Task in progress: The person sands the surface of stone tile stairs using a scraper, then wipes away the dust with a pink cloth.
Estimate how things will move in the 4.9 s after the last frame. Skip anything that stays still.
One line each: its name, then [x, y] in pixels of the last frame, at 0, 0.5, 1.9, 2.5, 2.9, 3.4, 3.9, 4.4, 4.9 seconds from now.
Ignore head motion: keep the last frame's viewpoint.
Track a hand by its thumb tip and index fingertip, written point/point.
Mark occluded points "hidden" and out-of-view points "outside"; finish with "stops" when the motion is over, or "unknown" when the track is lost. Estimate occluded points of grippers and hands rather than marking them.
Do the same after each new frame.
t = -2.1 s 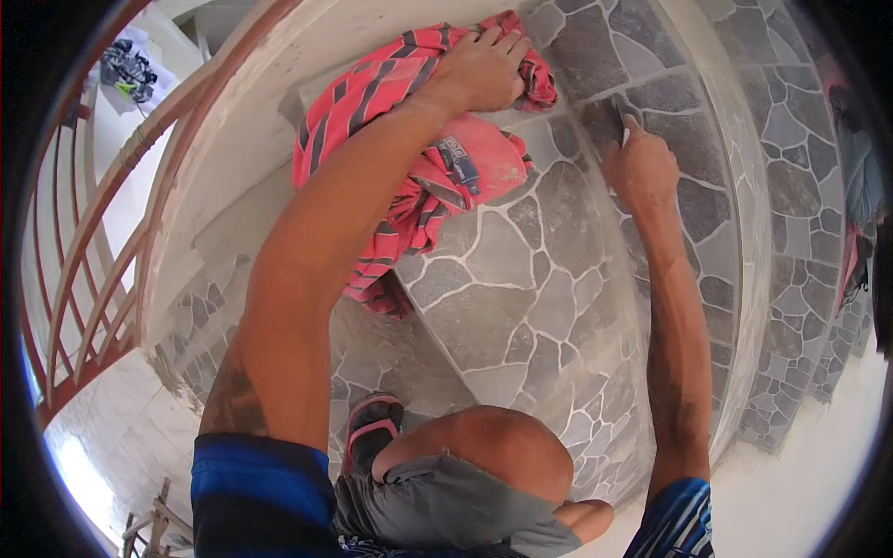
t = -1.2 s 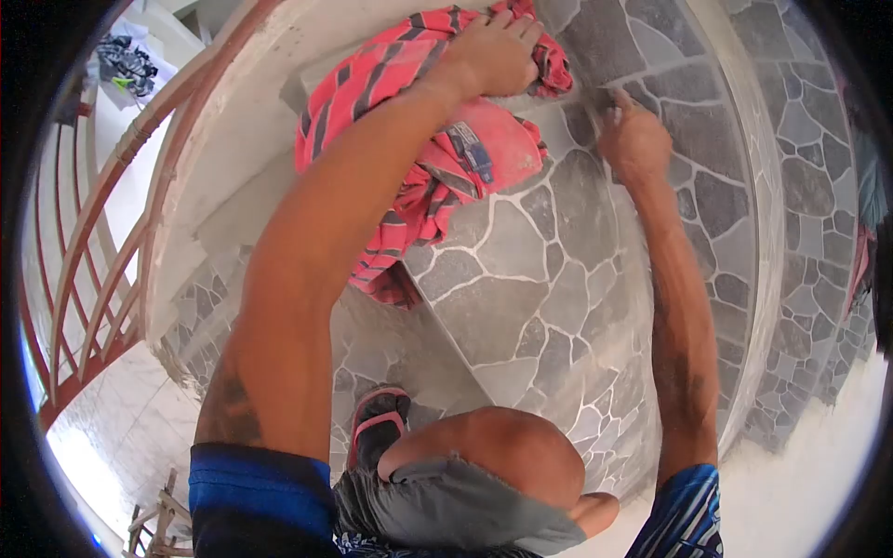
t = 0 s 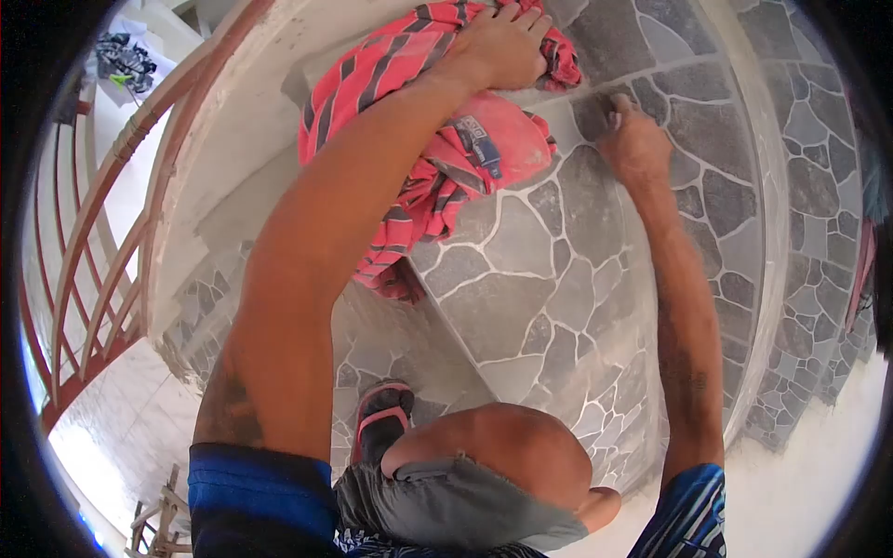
pink striped cloth: [430, 142] [430, 139] [431, 142] [431, 140] [429, 141] [431, 137] [438, 130] [440, 126] [486, 174]
metal scraper with black grip: [608, 114] [611, 108] [607, 136] [631, 141] [647, 163] [626, 178] [781, 230] [768, 225] [772, 226]
left hand: [537, 52]/[541, 16] [538, 52]/[545, 16] [534, 50]/[537, 15] [533, 52]/[537, 18] [530, 49]/[534, 13] [533, 53]/[537, 15] [536, 43]/[547, 12] [558, 24]/[558, 2] [613, 138]/[623, 129]
right hand: [620, 121]/[625, 99] [618, 122]/[621, 94] [622, 147]/[622, 122] [632, 152]/[632, 127] [639, 175]/[641, 153] [634, 192]/[636, 170] [796, 212]/[794, 211] [801, 222]/[788, 219] [804, 226]/[790, 214]

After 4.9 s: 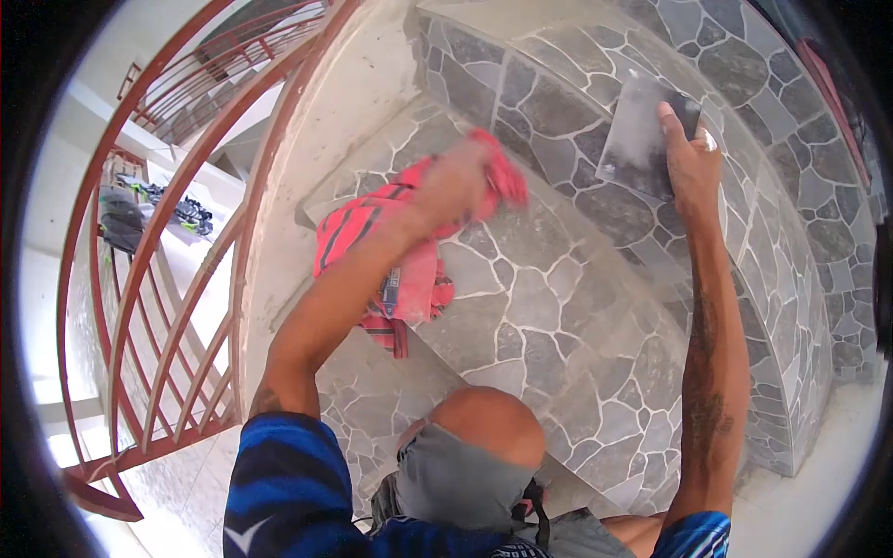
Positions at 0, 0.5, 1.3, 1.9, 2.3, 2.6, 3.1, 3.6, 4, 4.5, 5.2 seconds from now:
pink striped cloth: [402, 234] [443, 256] [447, 227] [429, 219] [456, 217] [417, 197] [442, 211] [427, 222] [431, 231] [351, 273] [382, 220]
left hand: [478, 170]/[485, 158] [575, 249]/[574, 231] [556, 144]/[526, 106] [546, 105]/[512, 66] [574, 145]/[529, 104] [491, 60]/[453, 38] [446, 80]/[434, 75] [436, 111]/[425, 102] [460, 136]/[445, 107] [300, 178]/[283, 171] [438, 114]/[426, 108]

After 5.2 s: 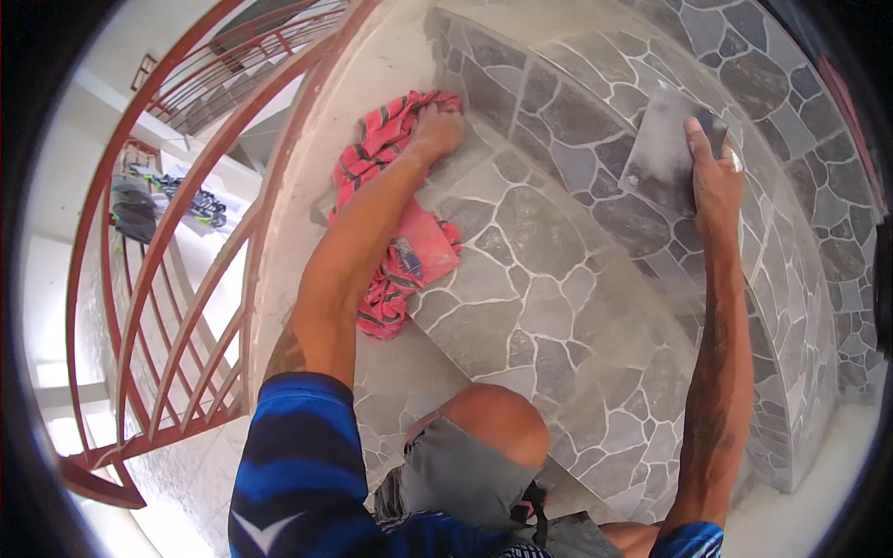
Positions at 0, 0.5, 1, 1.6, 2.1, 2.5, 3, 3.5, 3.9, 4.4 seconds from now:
pink striped cloth: [398, 220] [411, 226] [407, 218] [403, 227] [400, 222] [389, 228] [349, 274] [374, 247] [355, 283] [352, 286]
left hand: [457, 116]/[445, 109] [500, 184]/[510, 165] [489, 171]/[481, 157] [449, 147]/[437, 139] [462, 133]/[459, 125] [451, 158]/[458, 139] [346, 214]/[346, 198] [425, 100]/[420, 82] [390, 185]/[389, 160] [395, 168]/[407, 144]
right hand: [694, 124]/[701, 132] [690, 123]/[707, 135] [694, 121]/[692, 128] [692, 126]/[695, 132] [695, 122]/[692, 129] [695, 122]/[691, 128] [694, 122]/[695, 134] [690, 121]/[706, 131] [688, 123]/[703, 134] [693, 125]/[716, 146]

